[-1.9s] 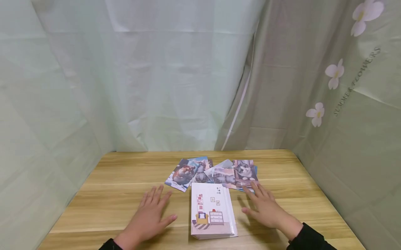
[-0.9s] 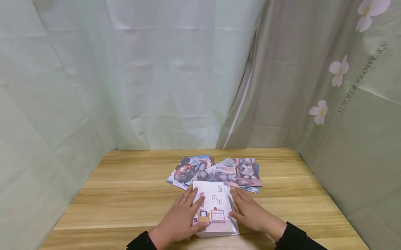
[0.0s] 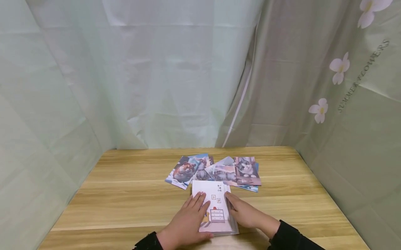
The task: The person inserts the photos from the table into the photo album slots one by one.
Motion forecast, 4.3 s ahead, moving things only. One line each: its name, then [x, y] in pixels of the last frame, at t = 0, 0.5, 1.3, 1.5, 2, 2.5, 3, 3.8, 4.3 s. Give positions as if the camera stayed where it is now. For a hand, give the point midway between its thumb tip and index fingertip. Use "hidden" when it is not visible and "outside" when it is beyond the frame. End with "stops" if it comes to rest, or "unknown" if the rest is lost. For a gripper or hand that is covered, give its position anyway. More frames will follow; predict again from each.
white photo album with illustrated cover: [213, 208] [213, 208] [213, 206] [213, 205] [213, 206] [210, 207] [202, 206] [196, 206] [195, 208]
left hand: [205, 218] [205, 218] [204, 215] [205, 214] [207, 209] [194, 202] [170, 206] [149, 217] [150, 224]

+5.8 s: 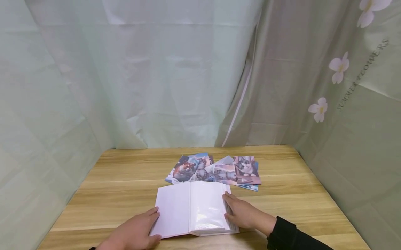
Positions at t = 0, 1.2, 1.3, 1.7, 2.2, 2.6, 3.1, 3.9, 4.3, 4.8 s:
left hand: [153, 226] [182, 209] [185, 210] [194, 213] [194, 215] [194, 216] [193, 219] stops

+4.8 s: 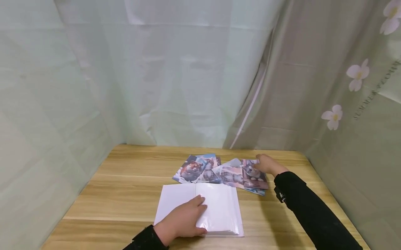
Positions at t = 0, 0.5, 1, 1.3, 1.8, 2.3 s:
right hand: [248, 162] [247, 163] [246, 165] [246, 164] [252, 159] [257, 153]

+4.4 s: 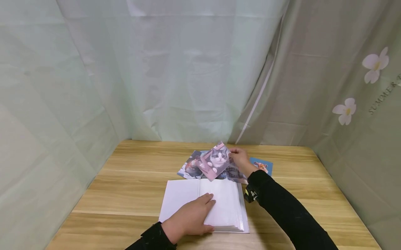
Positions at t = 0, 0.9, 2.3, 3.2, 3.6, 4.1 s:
pink photo of a gray and white cat: [215, 161] [222, 168] [217, 165] stops

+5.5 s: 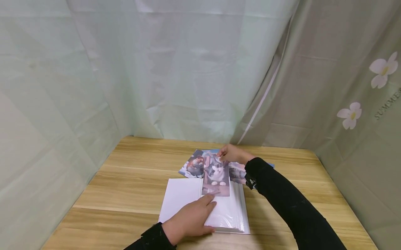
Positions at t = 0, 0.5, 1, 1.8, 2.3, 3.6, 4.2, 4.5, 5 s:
pink photo of a gray and white cat: [216, 176] [217, 179] [216, 183] [217, 190] [216, 190] [217, 193] [216, 198] [216, 202] [216, 202]
right hand: [212, 160] [212, 163] [212, 166] [211, 174] [210, 173] [208, 173] [207, 177] [208, 180] [208, 181]

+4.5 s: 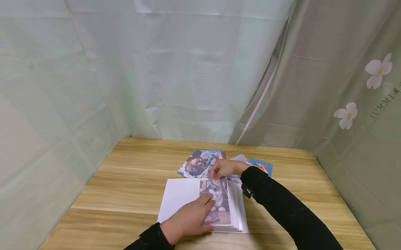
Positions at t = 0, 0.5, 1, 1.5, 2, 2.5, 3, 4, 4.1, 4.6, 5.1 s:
pink photo of a gray and white cat: [215, 201] [215, 202] [215, 201] [215, 199] [214, 198] [207, 185] hidden hidden hidden hidden hidden
pastel blue and pink animal photo: [236, 178] [236, 178] [236, 178] [236, 178] [236, 178] [236, 178] [236, 178] [236, 178] [236, 178] [248, 175] [250, 172]
right hand: [206, 180] [206, 181] [208, 177] [214, 172] [222, 170] [239, 168] [247, 166] [255, 177] [254, 177] [250, 176] [254, 173]

